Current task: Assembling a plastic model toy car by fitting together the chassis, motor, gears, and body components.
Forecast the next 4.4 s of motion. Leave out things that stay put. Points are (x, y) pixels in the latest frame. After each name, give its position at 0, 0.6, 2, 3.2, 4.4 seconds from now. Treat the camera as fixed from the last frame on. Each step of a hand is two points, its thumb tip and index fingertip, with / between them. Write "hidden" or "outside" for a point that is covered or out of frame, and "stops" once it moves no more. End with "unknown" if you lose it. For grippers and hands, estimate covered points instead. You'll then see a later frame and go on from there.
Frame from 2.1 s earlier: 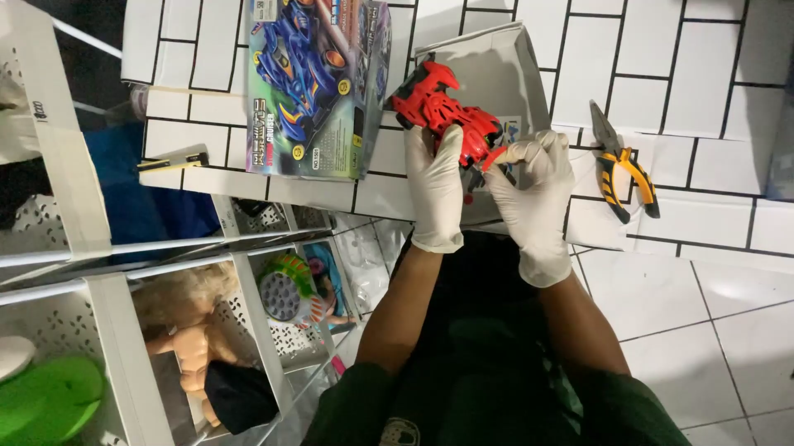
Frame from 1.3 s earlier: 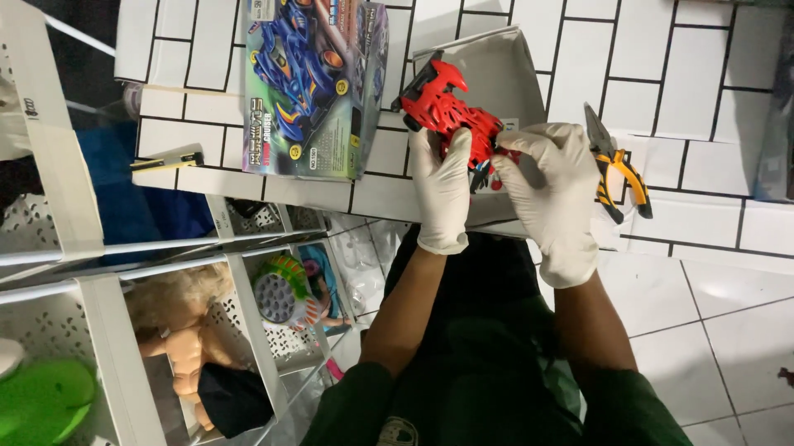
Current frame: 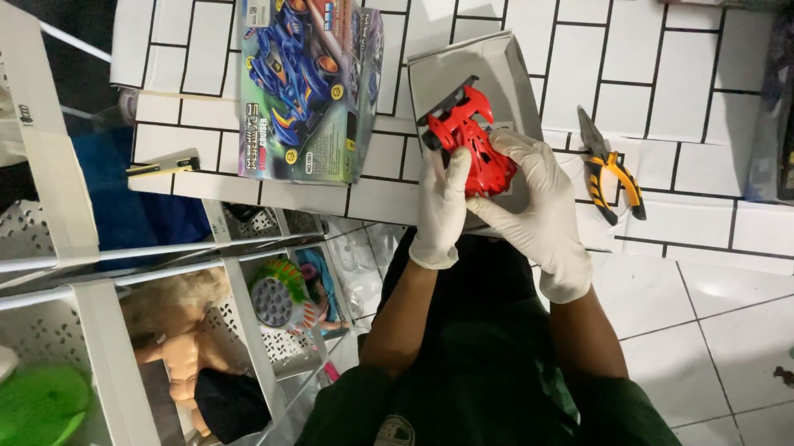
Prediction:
red car body shell: (473, 144) (464, 161) (472, 128) (502, 145) (502, 145)
black car chassis: (462, 131) (458, 136) (458, 146) (441, 133) (460, 131)
small silver and blue motor: hidden hidden (463, 196) (462, 167) (489, 170)
left hand: (462, 146)/(426, 118) (453, 138)/(439, 128) (448, 140)/(443, 134) (454, 150)/(432, 122) (465, 143)/(448, 124)
right hand: (462, 197)/(493, 138) (456, 220)/(485, 154) (470, 163)/(480, 178) (454, 183)/(480, 147) (483, 173)/(500, 162)

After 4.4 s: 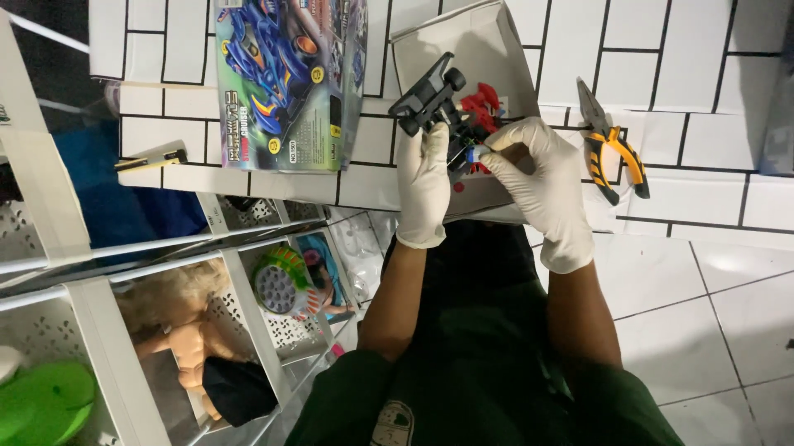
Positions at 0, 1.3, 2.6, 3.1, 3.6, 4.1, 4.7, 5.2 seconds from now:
black car chassis: (444, 114) (464, 134) (464, 134) (464, 134) (464, 134) (464, 134) (480, 97) (468, 105)
yellow and black pliers: (605, 141) (601, 137) (521, 166) (497, 202) (603, 133) (593, 135) stops
small silver and blue motor: (476, 154) (470, 113) (463, 133) (470, 104) (476, 75) (482, 48) stops
small green gear: hidden (474, 172) (474, 172) (474, 172) (474, 172) (474, 172) (495, 147) (485, 157)
left hand: (452, 125)/(434, 105) (479, 117)/(479, 98) (475, 139)/(467, 114) (475, 127)/(488, 132) (435, 63)/(439, 26) (454, 170)/(431, 163) (453, 144)/(431, 116) (458, 141)/(447, 124)
right hand: (471, 158)/(487, 145) (588, 166)/(609, 149) (524, 180)/(543, 193) (485, 216)/(506, 226) (579, 162)/(610, 155) (532, 170)/(537, 155) (495, 161)/(513, 137) (482, 162)/(505, 148)

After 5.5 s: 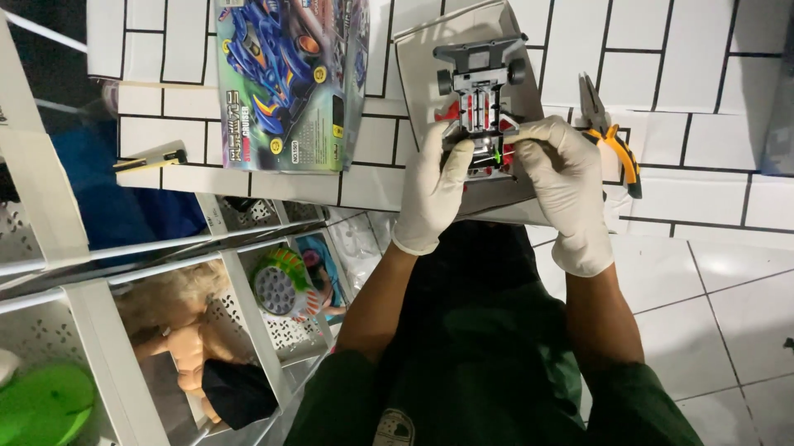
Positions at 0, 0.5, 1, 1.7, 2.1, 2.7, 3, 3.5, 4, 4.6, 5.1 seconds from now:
black car chassis: (481, 104) (484, 82) (490, 78) (453, 68) (460, 78) (443, 84) (466, 90) (476, 89) (474, 87) (488, 83) (485, 67)
small green gear: (498, 157) (475, 134) (463, 151) stops
left hand: (474, 142)/(462, 122) (469, 129)/(458, 104) (470, 121)/(453, 97) (439, 106)/(431, 86) (446, 122)/(440, 99) (424, 120)/(425, 109) (432, 129)/(443, 119) (440, 138)/(447, 119) (445, 135)/(447, 114) (459, 136)/(462, 106) (459, 105)/(454, 78)
right hand: (509, 139)/(509, 139) (565, 111)/(556, 111) (553, 117)/(536, 121) (470, 138)/(478, 103) (462, 125)/(470, 102) (503, 148)/(519, 138) (489, 136)/(507, 156) (466, 133)/(494, 143) (475, 126)/(486, 137) (491, 131)/(491, 143) (498, 123)/(503, 129)

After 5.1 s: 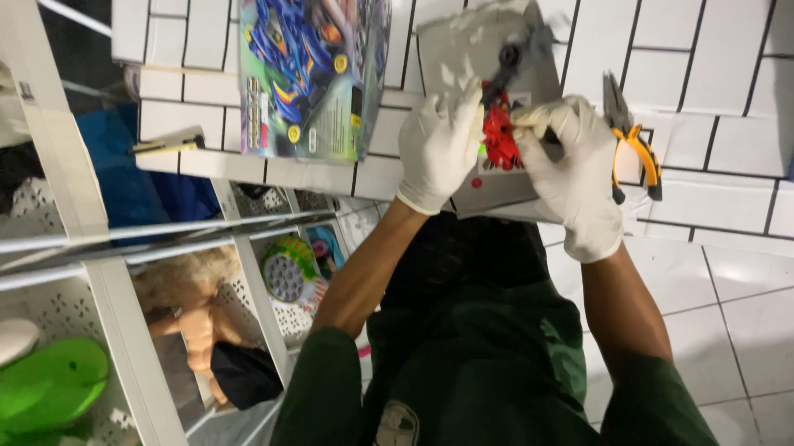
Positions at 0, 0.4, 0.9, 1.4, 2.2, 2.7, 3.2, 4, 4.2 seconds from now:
black car chassis: (509, 69) (490, 70) (506, 98) (496, 93) stops
small black wheel: hidden hidden hidden hidden (475, 167) (466, 159) (474, 157) (420, 139) (428, 136)
left hand: (479, 106)/(476, 79) (465, 106)/(460, 94) (513, 150)/(495, 121) (482, 164)/(486, 152) (493, 145)/(490, 132) (493, 143)/(483, 139) (492, 139)/(488, 136) (399, 120)/(430, 98) (406, 119)/(427, 92)
right hand: (518, 126)/(524, 132) (537, 127)/(536, 110) (499, 147)/(531, 138) (488, 172)/(493, 175) (504, 164)/(506, 155) (491, 142)/(504, 135) (498, 133)/(506, 135) (468, 117)/(466, 111) (446, 153)/(443, 130)

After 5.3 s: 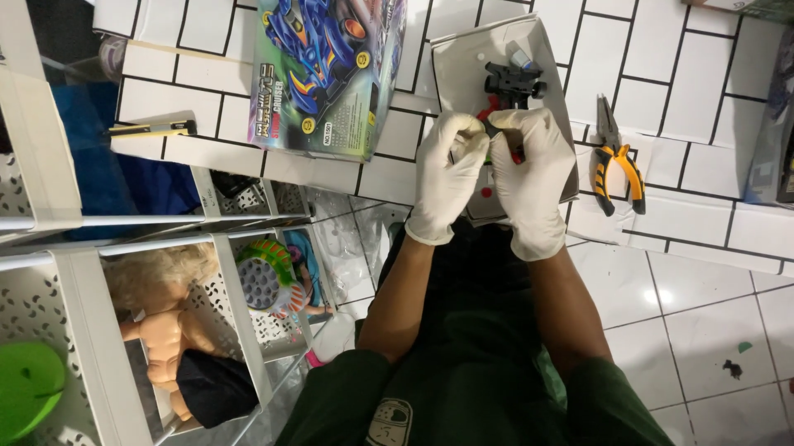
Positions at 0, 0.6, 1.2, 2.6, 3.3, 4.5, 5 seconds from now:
black car chassis: (511, 94) (511, 112) (477, 141) (516, 141) (499, 122) stops
small black wheel: (489, 128) (470, 72) stops
black wheel with metal axle: hidden hidden (451, 111) (454, 127) (473, 159) (523, 184) (550, 174)
left hand: (484, 136)/(479, 134) (454, 120)/(454, 121) (454, 111)/(444, 95) (417, 110)/(419, 97) (502, 139)/(495, 133) (479, 133)/(492, 127) (494, 135)/(500, 90)
right hand: (499, 125)/(497, 124) (497, 176)/(507, 124) (479, 198)/(475, 182) (516, 104)/(520, 104) (502, 134)/(514, 128) (507, 176)/(509, 193) (515, 162)/(540, 129)

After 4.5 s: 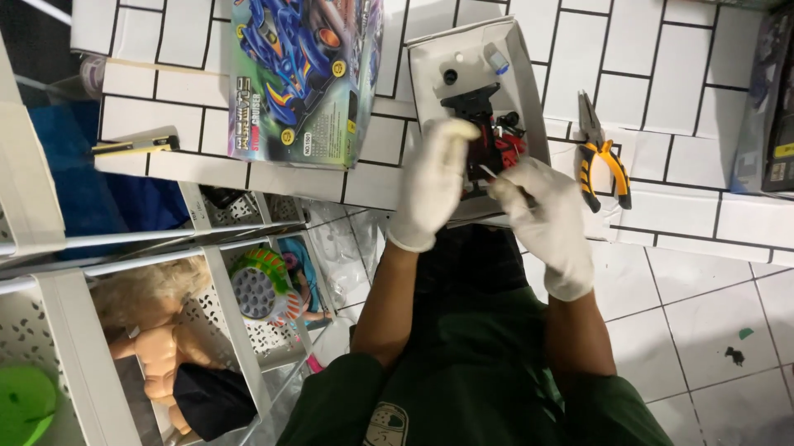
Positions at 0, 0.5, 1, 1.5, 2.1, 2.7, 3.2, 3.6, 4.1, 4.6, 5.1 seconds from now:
black car chassis: (479, 134) (479, 134) (479, 134) (479, 134) (479, 134) (479, 134) (497, 123) (460, 148) (460, 163) (471, 155) (468, 154)
black wheel with metal axle: (506, 186) (532, 175) (530, 177) (532, 176) hidden hidden hidden hidden hidden hidden hidden
left hand: (459, 137)/(471, 131) (473, 139)/(475, 95) (495, 152)/(491, 146) (502, 149)/(497, 151) (534, 155)/(525, 153) (446, 121)/(445, 125) (439, 125)/(428, 108) (458, 159)/(458, 128) (486, 169)/(484, 105) (496, 153)/(485, 100) (476, 151)/(487, 119)
right hand: (490, 178)/(493, 195) (497, 165)/(518, 131) (479, 158)/(506, 149) (507, 151)/(513, 149) (533, 157)/(544, 155) (543, 157)/(520, 132) (532, 128)/(529, 124) (479, 151)/(485, 142) (464, 138)/(482, 131) (472, 154)/(468, 112) (520, 115)/(513, 104)

